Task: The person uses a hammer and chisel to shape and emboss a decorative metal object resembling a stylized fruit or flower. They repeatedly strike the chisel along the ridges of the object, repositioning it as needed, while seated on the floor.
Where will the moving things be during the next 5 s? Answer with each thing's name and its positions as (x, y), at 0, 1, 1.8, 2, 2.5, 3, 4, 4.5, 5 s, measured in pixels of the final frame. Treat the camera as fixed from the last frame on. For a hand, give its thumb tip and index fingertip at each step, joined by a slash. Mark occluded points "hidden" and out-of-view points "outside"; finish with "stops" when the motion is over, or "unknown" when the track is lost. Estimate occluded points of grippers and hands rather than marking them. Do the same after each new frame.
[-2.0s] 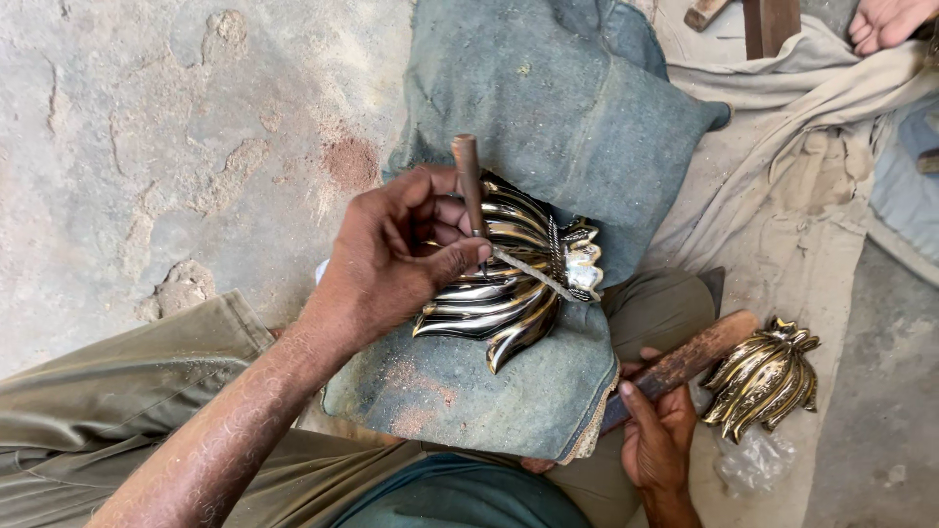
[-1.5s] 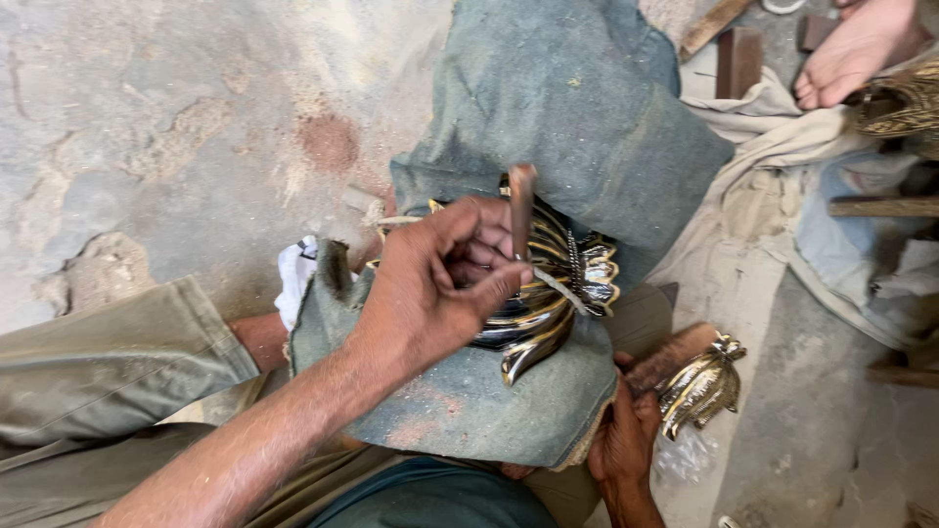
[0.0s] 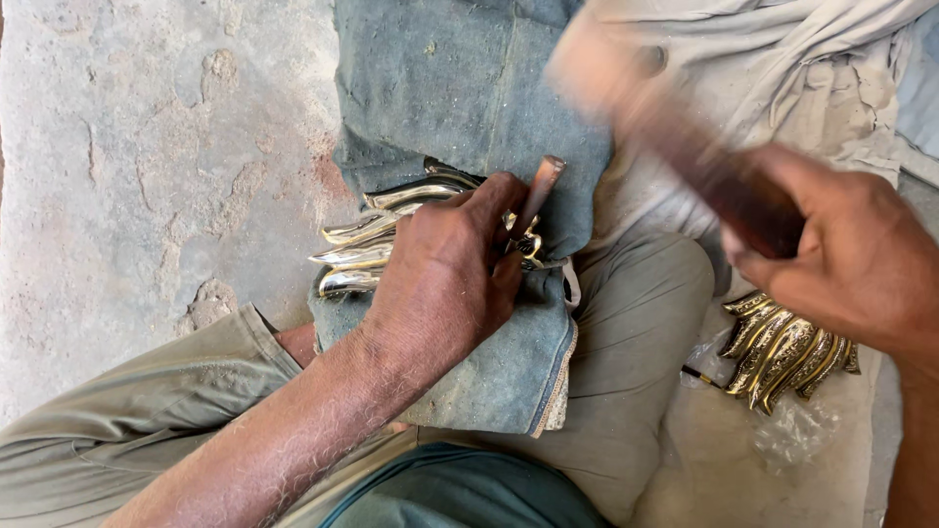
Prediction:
small metal chisel with brown shaft: (534, 199) (573, 244) (545, 233) (539, 224) (518, 213) (494, 219) (576, 255) (584, 276) (582, 265)
flat wooden mallet stick: (704, 158) (701, 265) (757, 325) (805, 280) (685, 206) (681, 195) (711, 323) (745, 352) (729, 399)
left hand: (518, 254)/(519, 206) (546, 259)/(559, 237) (514, 271)/(537, 226) (513, 265)/(532, 210) (500, 265)/(501, 220) (493, 275)/(474, 229) (532, 265)/(557, 240) (550, 278)/(569, 260) (533, 283)/(587, 268)
right hand: (715, 254)/(713, 207) (680, 345)/(694, 295) (674, 377)/(718, 322) (697, 348)/(736, 289) (724, 270)/(725, 181) (732, 250)/(707, 161) (683, 372)/(696, 337) (668, 402)/(687, 383) (630, 414)/(650, 400)

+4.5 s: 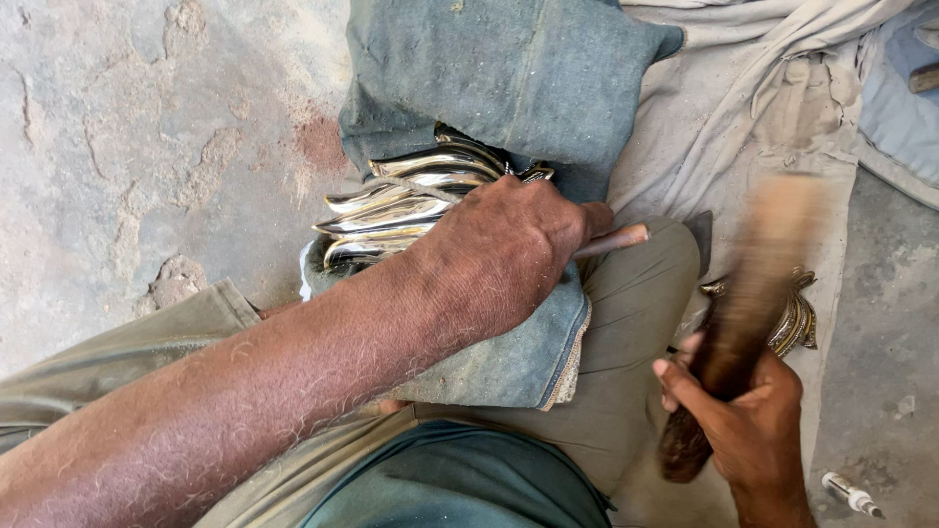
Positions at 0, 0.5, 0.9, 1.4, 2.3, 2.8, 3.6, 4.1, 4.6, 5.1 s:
small metal chisel with brown shaft: (605, 243) (615, 226) (567, 189) (576, 200) (353, 206) (298, 120) (618, 414) (644, 381) (638, 374) (638, 400)
flat wooden mallet stick: (738, 326) (724, 370) (820, 264) (788, 173) (717, 320) (718, 294) hidden hidden hidden hidden
left hand: (571, 245)/(589, 228) (563, 244)/(620, 229) (527, 235)/(559, 170) (523, 233)/(564, 182) (381, 261)/(356, 207) (332, 155)/(300, 128) (552, 429)/(611, 334) outside outside outside
right hand: (664, 374)/(683, 356) (628, 387)/(648, 372) (694, 347)/(736, 291) (713, 279)/(741, 197) (672, 353)/(696, 326) (677, 328)/(700, 304) (640, 411)/(641, 398) (639, 377)/(683, 327) (606, 402)/(616, 366) (617, 413)/(630, 378)

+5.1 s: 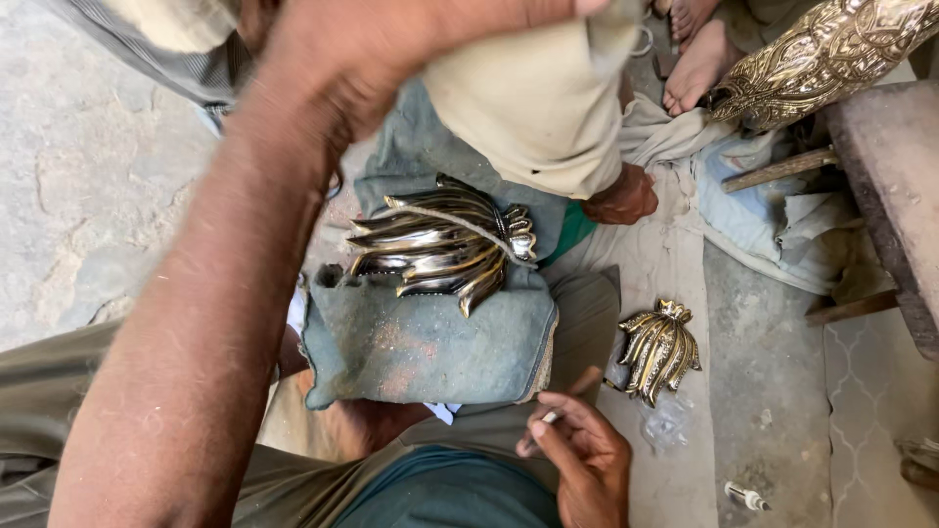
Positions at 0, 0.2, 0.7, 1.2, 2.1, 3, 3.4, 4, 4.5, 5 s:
small metal chisel with brown shaft: (560, 409) (638, 388) (677, 200) (653, 267) (661, 240) (572, 282) (571, 271) (572, 263) (566, 259) (566, 281)
left hand: (532, 63)/outside (564, 104)/(499, 24) (442, 134)/(361, 42) (351, 88)/(306, 3) (441, 267)/(425, 183) (471, 332)/(384, 211) (477, 321)/(378, 209) (472, 328)/(378, 219) stops
right hand: (546, 422)/(552, 393) (601, 398)/(620, 366) (660, 247)/(639, 195) (627, 276)/(659, 229) (612, 248)/(624, 209) (541, 286)/(553, 268) (542, 272)/(552, 261) (538, 265)/(546, 250) (536, 258)/(542, 247) (534, 277)/(544, 265)

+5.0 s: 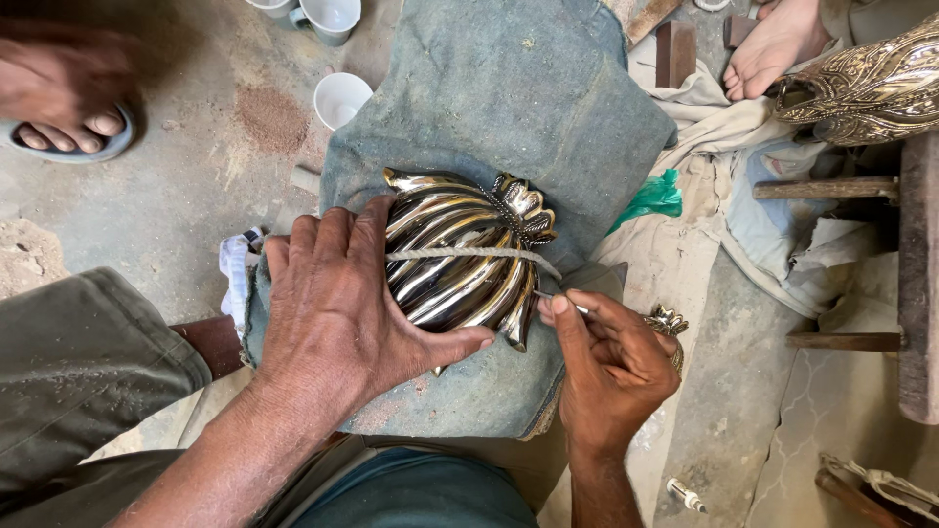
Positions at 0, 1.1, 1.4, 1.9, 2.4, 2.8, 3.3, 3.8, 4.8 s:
small metal chisel with brown shaft: (599, 318) (587, 337) (587, 347) (586, 371) (617, 378) (536, 436) (510, 252) (547, 248) (507, 268)
flat wooden mallet stick: hidden hidden hidden hidden hidden hidden hidden (622, 321) (681, 254)
large ridged brass flower ornament: (459, 261) (439, 259) (442, 257) (443, 259) (474, 256) (531, 252) stops
left hand: (484, 354)/(376, 200) (479, 356)/(373, 206) (479, 352)/(370, 205) (471, 354)/(376, 205) (452, 307)/(432, 170) (551, 479)/(545, 432) (522, 305)/(512, 284) (540, 303)/(532, 266) (523, 293)/(503, 262)
right hand: (561, 305)/(575, 292) (552, 326)/(567, 313) (548, 335)/(567, 324) (539, 348)/(554, 338) (576, 374)/(612, 342) (504, 459)/(560, 430) (513, 276)/(522, 244) (565, 340)/(594, 301) (753, 290)/(752, 207)

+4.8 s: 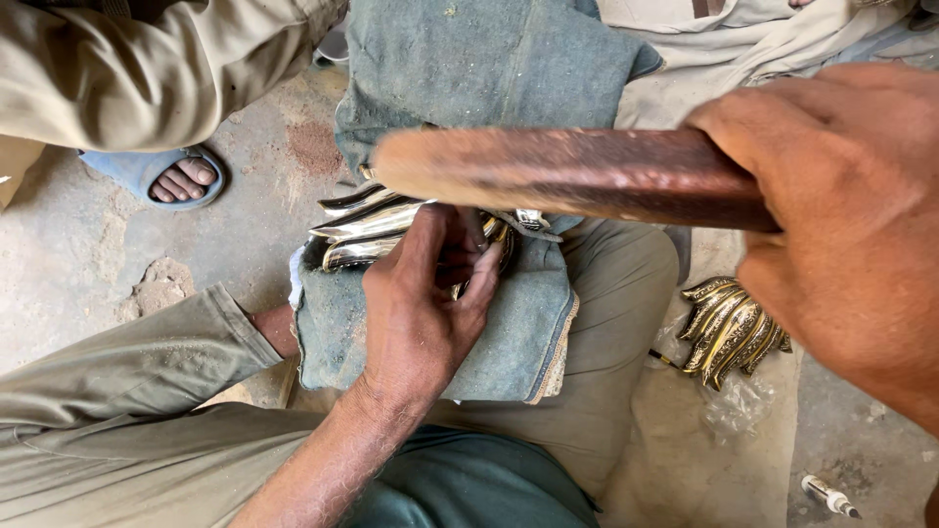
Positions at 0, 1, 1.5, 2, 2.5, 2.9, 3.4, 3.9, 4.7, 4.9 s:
small metal chisel with brown shaft: (472, 227) (505, 193) (556, 219) (596, 252) (597, 290) (555, 211) (549, 211) (527, 204) (484, 231) (498, 224)
flat wooden mallet stick: (624, 179) (824, 204) (796, 177) (723, 318) (661, 376) (699, 368) (771, 220) (738, 143) (662, 182) (816, 182)
left hand: (496, 251)/(464, 221) (508, 252)/(503, 197) (525, 267)/(543, 211) (534, 248)/(586, 228) (557, 265)/(578, 279) (513, 250)/(544, 222) (515, 253)/(542, 199) (505, 257)/(515, 198) (488, 269)/(472, 231) (492, 270)/(495, 214)
right hand: (730, 207)/(690, 104) (725, 290)/(772, 218) (692, 291)/(720, 264) (651, 366)/(670, 346) (611, 406)/(631, 397) (629, 395)/(653, 371) (694, 312)/(729, 266) (696, 237)/(709, 166) (714, 249)/(728, 179) (713, 297)/(752, 267)

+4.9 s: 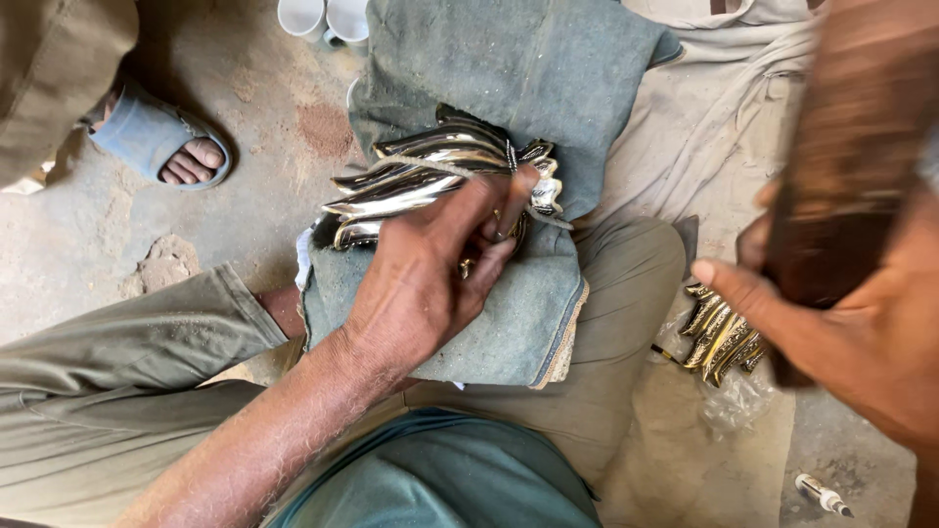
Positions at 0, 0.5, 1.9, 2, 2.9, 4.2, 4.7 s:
small metal chisel with brown shaft: (515, 202) (590, 228) (554, 194) (555, 194) (501, 201) (459, 228) (616, 395)
flat wooden mallet stick: (848, 169) (835, 247) (783, 221) (820, 228) (857, 127) (648, 434) (553, 415)
left hand: (506, 251)/(512, 191) (525, 231)/(584, 210) (519, 245)/(549, 176) (517, 246)/(549, 178) (496, 254)/(484, 205) (460, 292)/(458, 228) (469, 410)/(477, 343)
right hand: (731, 286)/(774, 257) (714, 335)/(739, 311) (688, 314)/(728, 264) (712, 288)/(753, 230) (761, 205)/(737, 131) (627, 410)/(650, 360) (579, 399)/(582, 391)

